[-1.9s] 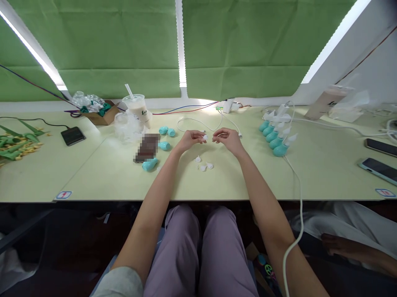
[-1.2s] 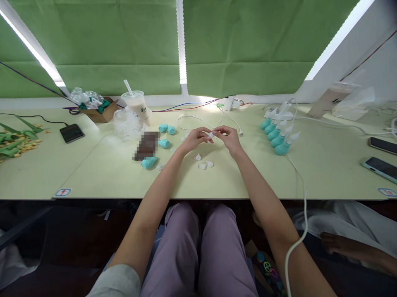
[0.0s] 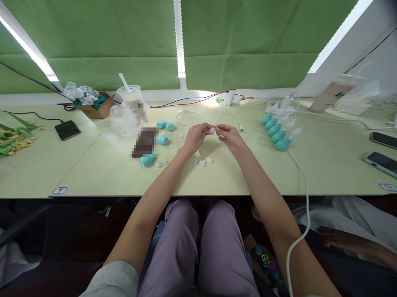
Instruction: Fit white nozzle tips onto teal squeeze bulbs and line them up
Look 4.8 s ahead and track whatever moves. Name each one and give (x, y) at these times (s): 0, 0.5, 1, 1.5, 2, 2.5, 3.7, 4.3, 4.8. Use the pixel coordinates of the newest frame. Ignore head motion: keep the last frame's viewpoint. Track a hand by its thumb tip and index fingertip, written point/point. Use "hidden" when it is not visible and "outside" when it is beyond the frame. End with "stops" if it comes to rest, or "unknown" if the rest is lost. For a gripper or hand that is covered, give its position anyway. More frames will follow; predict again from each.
white pointed nozzle tip: (212, 130) (210, 130) (213, 133) (215, 133) (217, 132) (209, 127) (206, 137) (208, 141) (208, 140)
left hand: (210, 131)/(214, 130) (208, 130)/(211, 129) (209, 132)/(211, 131) (210, 133)/(215, 133) (210, 134)/(215, 132) (208, 127)/(210, 123) (202, 138)/(204, 138) (178, 150)/(181, 142) (186, 138)/(185, 136)
right hand: (214, 129)/(214, 128) (213, 129)/(213, 128) (213, 133)/(215, 131) (213, 134)/(215, 132) (213, 134)/(218, 130) (225, 122)/(225, 122) (205, 141)/(202, 136) (207, 143)/(208, 140) (216, 133)/(215, 128)

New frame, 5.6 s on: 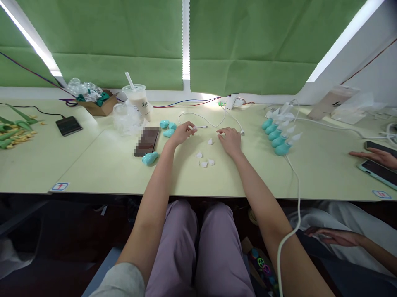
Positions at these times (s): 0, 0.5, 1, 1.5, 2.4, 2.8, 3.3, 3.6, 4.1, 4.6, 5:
translucent nozzle collar: (192, 132) (189, 141) (193, 136) (189, 129) (196, 129) (199, 127) (201, 124) stops
left hand: (196, 130)/(195, 130) (187, 146)/(190, 141) (191, 142)/(194, 136) (192, 132)/(192, 128) (198, 131)/(200, 128) (203, 130)/(203, 126) (205, 123)/(206, 123) (206, 123)/(204, 119) (207, 124)/(195, 120) (205, 124)/(199, 119) (205, 125)/(205, 124)
right hand: (220, 135)/(216, 133) (220, 134)/(215, 133) (222, 133)/(217, 133) (209, 133)/(205, 132) (203, 126)/(202, 129) (204, 125)/(202, 126) (205, 123)/(202, 123) (206, 122)/(204, 118) (206, 125)/(203, 122) stops

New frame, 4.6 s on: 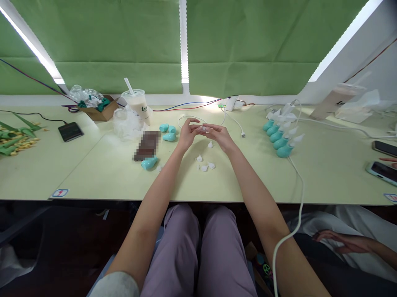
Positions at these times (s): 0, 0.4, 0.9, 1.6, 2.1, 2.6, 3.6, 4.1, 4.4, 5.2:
white pointed nozzle tip: (210, 145) (210, 145) (210, 145) (210, 145) (210, 145) (210, 145) (210, 145) (210, 145) (210, 145) (212, 131)
translucent nozzle collar: (204, 129) (202, 128) (202, 128) (204, 129) (202, 129) (202, 129) (201, 129) (202, 130) (197, 126) (196, 121)
left hand: (204, 127)/(198, 123) (204, 128)/(204, 127) (204, 128)/(203, 126) (205, 129)/(205, 128) (204, 130)/(206, 127) (201, 130)/(205, 126) (204, 131)/(206, 128) (206, 133)/(206, 129) (200, 129)/(198, 126) (197, 122)/(198, 120)
right hand: (205, 128)/(203, 125) (205, 128)/(204, 125) (205, 127)/(203, 125) (204, 127)/(203, 127) (204, 128)/(204, 127) (206, 126)/(204, 126) (204, 128)/(202, 127) (204, 128)/(203, 122) (207, 134)/(209, 131) (208, 133)/(209, 131)

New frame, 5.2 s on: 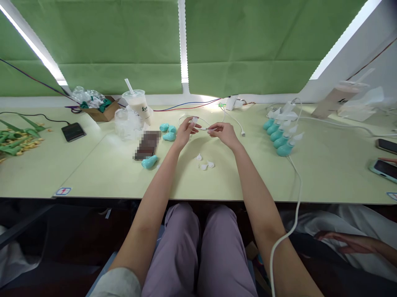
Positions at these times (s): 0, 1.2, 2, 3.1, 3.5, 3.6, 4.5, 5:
translucent nozzle collar: (195, 120) (199, 128) (205, 132) (204, 132) (210, 127) (210, 127) (207, 126) (206, 126)
teal squeeze bulb: (169, 136) (169, 136) (169, 136) (169, 136) (170, 136) (170, 136) (196, 128) (193, 129)
left hand: (196, 121)/(197, 120) (204, 129)/(202, 126) (207, 134)/(206, 131) (204, 128)/(204, 131) (179, 133)/(177, 129) (175, 137)/(171, 133) (198, 131)/(199, 121) (199, 131)/(196, 128)

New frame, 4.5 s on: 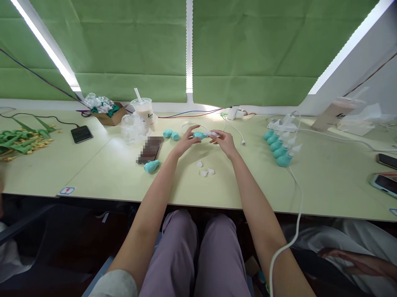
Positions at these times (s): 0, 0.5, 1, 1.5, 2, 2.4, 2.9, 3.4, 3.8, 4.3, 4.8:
white pointed nozzle tip: (214, 134) (214, 134) (213, 138) (212, 140) (212, 142) (212, 141) (213, 142) (211, 132) (209, 123) (217, 125) (218, 122)
translucent nozzle collar: (209, 134) (208, 134) (209, 137) (208, 140) (208, 142) (208, 141) (209, 142) (208, 134) (208, 129) (216, 130) (217, 128)
teal squeeze bulb: (198, 135) (196, 136) (196, 138) (198, 140) (197, 141) (198, 141) (200, 141) (204, 139) (205, 139) (214, 139) (215, 137)
left hand: (200, 138)/(201, 129) (201, 139)/(199, 135) (204, 140)/(202, 137) (205, 143)/(203, 139) (206, 145)/(204, 142) (207, 144)/(204, 141) (209, 145)/(206, 141) (204, 135)/(204, 128) (208, 138)/(198, 126) (194, 130)/(193, 124) (188, 130)/(191, 128)
right hand: (209, 134)/(209, 132) (210, 135)/(210, 133) (210, 139)/(207, 137) (210, 141)/(206, 139) (209, 143)/(206, 141) (209, 143)/(206, 141) (209, 143)/(206, 142) (207, 136)/(206, 133) (205, 134)/(201, 130) (214, 128)/(211, 136) (211, 134)/(211, 136)

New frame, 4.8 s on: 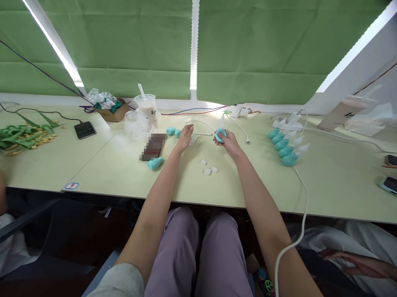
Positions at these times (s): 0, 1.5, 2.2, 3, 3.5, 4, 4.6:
white pointed nozzle tip: (223, 120) (217, 121) (213, 122) (273, 116) (269, 117) stops
translucent nozzle collar: (222, 125) (217, 127) (214, 128) (270, 118) (266, 122) hidden hidden
teal squeeze bulb: (220, 135) (218, 137) (215, 138) (264, 122) (260, 128) (257, 128) (260, 131)
left hand: (192, 127)/(194, 126) (195, 132)/(198, 132) (196, 134)/(198, 131) (196, 138)/(199, 135) stops
right hand: (216, 132)/(215, 134) (213, 135)/(212, 137) (210, 136)/(209, 136) (259, 122)/(268, 118) (258, 125)/(262, 124) (258, 123)/(261, 122) (258, 127)/(267, 118)

